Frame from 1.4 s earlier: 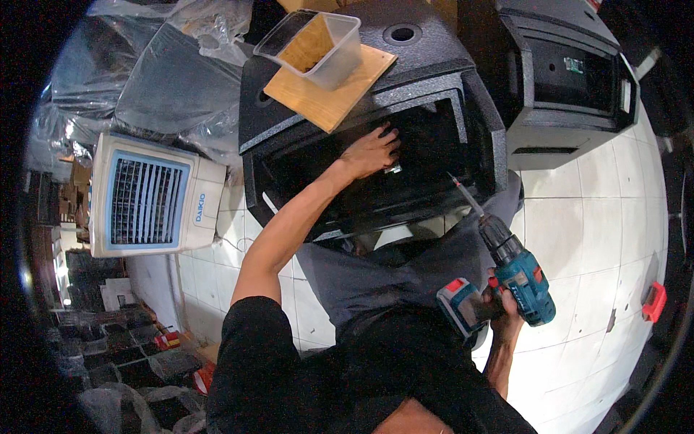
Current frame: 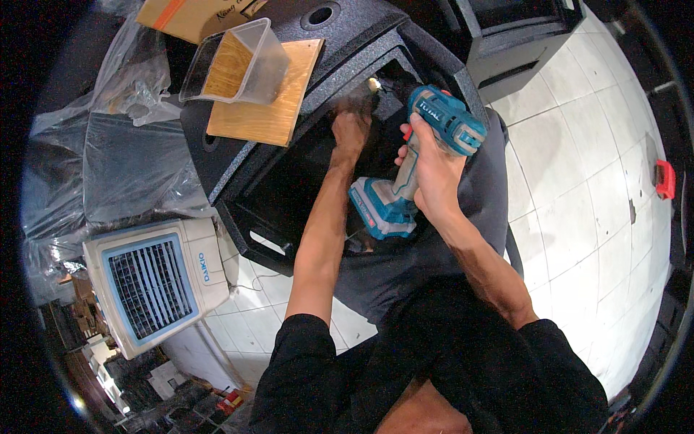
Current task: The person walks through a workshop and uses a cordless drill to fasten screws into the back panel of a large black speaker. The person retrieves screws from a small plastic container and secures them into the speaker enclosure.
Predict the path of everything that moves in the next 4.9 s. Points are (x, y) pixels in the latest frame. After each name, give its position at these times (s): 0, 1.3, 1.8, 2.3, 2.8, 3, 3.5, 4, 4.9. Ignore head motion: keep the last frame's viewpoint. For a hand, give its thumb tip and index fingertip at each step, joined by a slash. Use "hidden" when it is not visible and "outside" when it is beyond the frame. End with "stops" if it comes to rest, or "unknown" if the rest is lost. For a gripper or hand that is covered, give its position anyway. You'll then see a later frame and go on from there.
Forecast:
teal cordless drill: (436, 132) (431, 126) (430, 129) (429, 128) (428, 126) (427, 125) (425, 121) (425, 120) (485, 199)
small green circuit board: (375, 85) (377, 86) (377, 89) (378, 88) (378, 88) (378, 88) (379, 88) (378, 88) (362, 94)
left hand: (368, 111)/(361, 88) (371, 108)/(362, 92) (374, 107)/(368, 92) (376, 103)/(367, 87) (376, 104)/(368, 87) (376, 103)/(368, 85) (373, 105)/(369, 96) (375, 102)/(368, 89) (365, 131)/(345, 112)
right hand: (416, 120)/(418, 115) (412, 115)/(411, 115) (411, 112)/(413, 110) (409, 114)/(412, 113) (408, 111)/(411, 113) (408, 109)/(411, 111) (404, 106)/(409, 105) (403, 106)/(408, 105) (471, 194)/(470, 184)

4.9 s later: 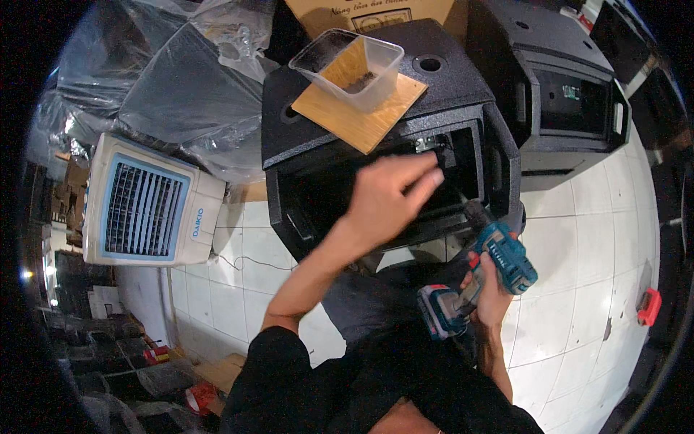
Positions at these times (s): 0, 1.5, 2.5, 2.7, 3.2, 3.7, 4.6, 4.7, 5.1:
teal cordless drill: (494, 264) (480, 279) (453, 242) (447, 225) (444, 217) (443, 208) (449, 208) stops
left hand: (431, 173)/(421, 152) (397, 183)/(405, 182) (412, 158)/(419, 160) (411, 151)/(418, 153) (410, 149)/(415, 152) (406, 150)/(415, 152) (440, 174)/(423, 207) (440, 174)/(424, 206) (439, 169)/(424, 201)
right hand: (487, 256)/(487, 248) (468, 282)/(464, 268) (445, 233)/(451, 223) (435, 213)/(447, 205) (432, 203)/(432, 201) (430, 194)/(432, 193) (435, 192)/(438, 187) (434, 192)/(441, 186) (436, 185)/(431, 187)

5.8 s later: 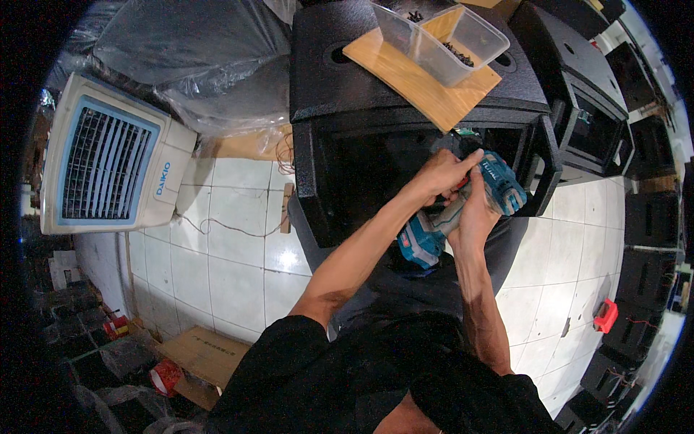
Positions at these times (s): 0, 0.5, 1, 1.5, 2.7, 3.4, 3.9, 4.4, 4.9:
teal cordless drill: (490, 190) (489, 204) (515, 277) (515, 276) (496, 277) (507, 266) (500, 279) (499, 306) (488, 311)
clear plastic screw container on wooden board: (434, 54) (434, 54) (434, 54) (434, 54) (401, 45) (377, 289) (393, 391) (418, 433) outside
left hand: (481, 153)/(459, 182) (437, 149)/(428, 149) (440, 137)/(436, 121) (432, 131)/(433, 113) (404, 22)/(383, 16) (374, 307)/(359, 303) (397, 405)/(384, 406) outside outside
right hand: (478, 171)/(472, 171) (479, 193)/(483, 185) (502, 277)/(504, 267) (506, 280)/(507, 267) (494, 278)/(485, 279) (508, 259)/(501, 264) (505, 275)/(499, 276) (498, 305)/(495, 304) (484, 312)/(484, 312)

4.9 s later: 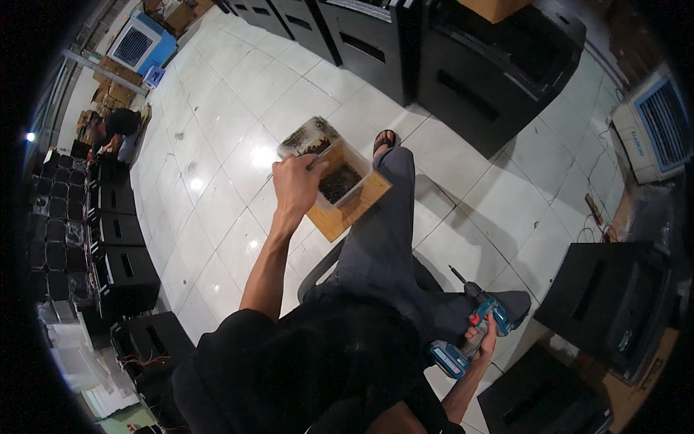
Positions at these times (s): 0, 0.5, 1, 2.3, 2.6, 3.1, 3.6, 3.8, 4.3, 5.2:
teal cordless drill: (486, 319) (492, 310) (494, 265) (488, 194) (493, 132) (373, 72) (352, 94) (346, 94) (388, 77) (429, 78)
clear plastic screw container on wooden board: (330, 174) (325, 165) (337, 84) outside outside stops
open cardboard box: (497, 8) (497, 8) (497, 8) (497, 8) (497, 8) (497, 8) outside outside (627, 79) (616, 172)
left hand: (324, 165)/(317, 159) (320, 154)/(312, 151) (329, 71)/(323, 69) outside outside (335, 60)/(377, 65) (324, 79)/(355, 77) (323, 74)/(352, 77) (394, 63)/(386, 56) (419, 59)/(435, 75)
right hand: (493, 315)/(483, 315) (498, 303)/(487, 305) (505, 260)/(492, 262) (488, 189)/(481, 193) (483, 129)/(483, 133) (393, 84)/(388, 49) outside outside (631, 90)/(638, 88) (488, 112)/(499, 87)

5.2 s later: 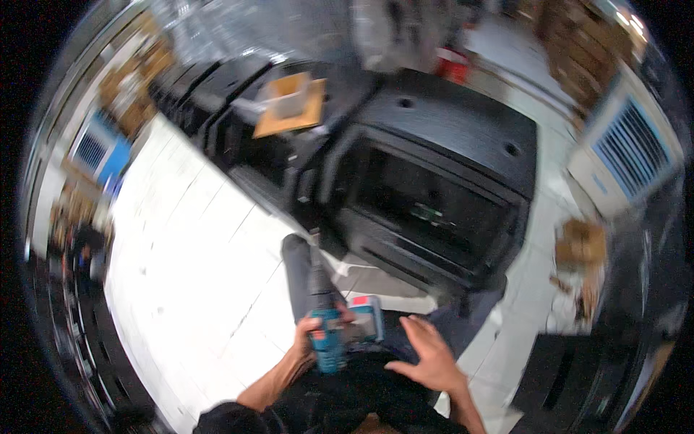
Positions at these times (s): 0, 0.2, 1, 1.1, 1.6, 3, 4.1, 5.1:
teal cordless drill: (331, 329) (358, 330) (424, 329) (424, 332) (382, 311) (389, 335) (409, 349) (455, 361)
left hand: (315, 317)/(341, 308) (354, 323)/(368, 311) (282, 93)/(282, 88) (294, 85)/(294, 81) (285, 94)/(290, 93) (304, 173)/(310, 174) (356, 243)/(366, 247) (430, 221)/(433, 210)
right hand: (395, 360)/(411, 319) (360, 362)/(379, 317) (414, 333)/(413, 330) (408, 338)/(411, 332) (369, 327)/(376, 317) (371, 347)/(377, 338) (390, 356)/(396, 340) (450, 362)/(449, 346)

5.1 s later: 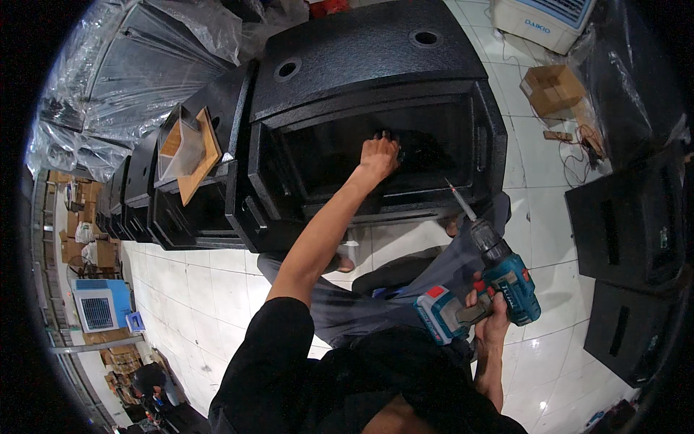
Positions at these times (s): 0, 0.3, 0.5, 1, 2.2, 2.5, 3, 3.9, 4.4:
teal cordless drill: (503, 286) (503, 285) (502, 286) (497, 285) (477, 198) (468, 177) (463, 169) stops
small green circuit board: (393, 148) (393, 147) (381, 127) (374, 148) (418, 116) (419, 120) (421, 119) stops
left hand: (396, 157)/(392, 144) (387, 144)/(385, 142) (368, 127)/(374, 126) (359, 146)/(353, 134) (402, 130)/(407, 113) (407, 128)/(409, 112) (409, 127)/(411, 111) stops
right hand: (498, 293)/(489, 273) (497, 292)/(486, 272) (496, 292)/(488, 270) (491, 292)/(484, 272) (469, 188)/(464, 182) (457, 160)/(454, 157) (451, 154)/(446, 155) (451, 151)/(448, 151) (450, 144)/(448, 147)

